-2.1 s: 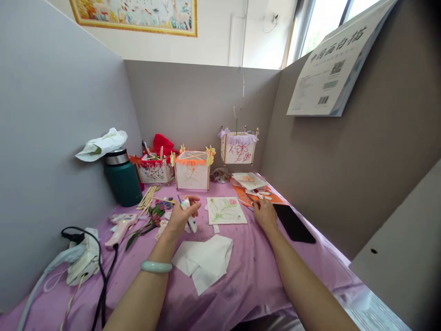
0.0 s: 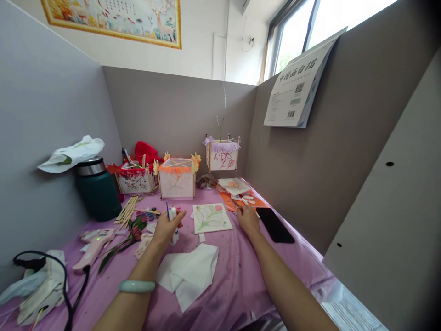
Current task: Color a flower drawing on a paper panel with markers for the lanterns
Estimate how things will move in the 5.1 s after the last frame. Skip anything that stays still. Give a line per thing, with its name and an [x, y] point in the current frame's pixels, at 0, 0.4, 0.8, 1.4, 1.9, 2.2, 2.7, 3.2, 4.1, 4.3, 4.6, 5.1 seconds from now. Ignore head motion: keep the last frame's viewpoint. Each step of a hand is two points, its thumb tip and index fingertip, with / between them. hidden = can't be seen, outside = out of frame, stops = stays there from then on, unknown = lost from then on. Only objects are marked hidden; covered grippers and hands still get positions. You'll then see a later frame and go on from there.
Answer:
bunch of white markers with a blue brush: [174, 224] [175, 223] [173, 223] [177, 225] [174, 225] [173, 224] [175, 225] [190, 219] [163, 186] [159, 187] [159, 193] [157, 195]
panel with pink bud and green leaves: [212, 218] [212, 218] [212, 218] [212, 218] [212, 218] [212, 218] [212, 218] [210, 218] [186, 187] [184, 188] stops
left hand: [185, 210]/[182, 217] [187, 211]/[183, 222] [185, 210]/[182, 218] [189, 214]/[184, 213] [185, 210]/[182, 212] [185, 210]/[182, 212] [186, 211]/[183, 213] [195, 221]/[192, 223] [169, 187]/[167, 190] [166, 188]/[163, 190] [165, 195]/[162, 194] [167, 194]/[163, 192]
right hand: [240, 209]/[238, 210] [240, 209]/[238, 211] [240, 209]/[238, 210] [240, 209]/[238, 210] [240, 209]/[238, 211] [240, 210]/[238, 210] [240, 209]/[238, 212] [226, 218]/[227, 215] [202, 189]/[202, 191] [199, 191]/[199, 193] [198, 197]/[197, 198] [207, 192]/[206, 192]

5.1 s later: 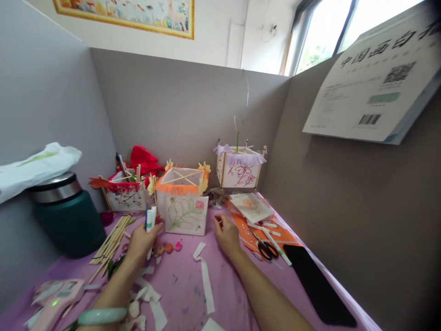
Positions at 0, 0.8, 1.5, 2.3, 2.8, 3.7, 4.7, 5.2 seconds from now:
bunch of white markers with a blue brush: [150, 223] [158, 228] [182, 270] [184, 277] [185, 274] [180, 283] [181, 277] [177, 274]
panel with orange flower: [251, 207] [248, 207] [255, 209] [216, 279] [218, 278] [210, 302] [214, 307] [215, 318]
panel with red flowers and green dots: hidden hidden [233, 205] [243, 207] [252, 215] [228, 264] [220, 265] [215, 266]
left hand: [163, 223]/[160, 217] [177, 223]/[172, 221] [200, 269]/[199, 268] [196, 286]/[195, 290] [200, 280]/[195, 286] [200, 275]/[191, 291] [197, 273]/[190, 274] [195, 269]/[187, 285]
right hand: [217, 219]/[215, 218] [258, 209]/[264, 206] [271, 208]/[266, 206] [252, 213]/[257, 211] [264, 222]/[263, 220] [247, 264]/[241, 261] [236, 261]/[231, 261] [235, 268]/[222, 257]

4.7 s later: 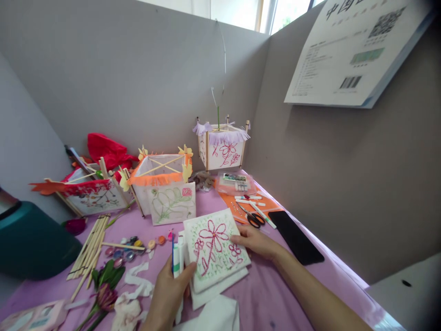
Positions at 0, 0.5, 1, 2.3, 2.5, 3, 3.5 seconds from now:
bunch of white markers with a blue brush: [179, 267] [175, 266] [176, 266] [163, 267] [164, 267] [165, 266] [171, 266]
panel with orange flower: [215, 282] [218, 292] hidden [199, 247] [200, 248] [189, 268] [214, 182]
panel with red flowers and green dots: [216, 246] [213, 250] [203, 266] [246, 203] [257, 197] [210, 239] [231, 179]
left hand: [194, 258]/[188, 260] [192, 257]/[187, 272] [193, 260]/[190, 271] [182, 253]/[177, 272] [182, 253]/[176, 275] [185, 254]/[176, 280] [190, 258]/[186, 252]
right hand: [231, 239]/[225, 239] [233, 250]/[218, 241] [198, 282]/[191, 262] [262, 204]/[255, 198] [267, 202]/[256, 196] [226, 239]/[223, 238] [238, 188]/[237, 189]

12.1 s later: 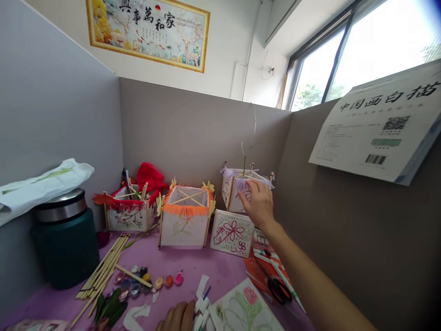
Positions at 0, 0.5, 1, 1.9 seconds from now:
lantern with purple fringe: [245, 190] [251, 190] [248, 190] [266, 191]
right hand: [240, 193]/[244, 184] [255, 181]/[255, 176] [259, 185]/[259, 180] [282, 185]/[281, 182]

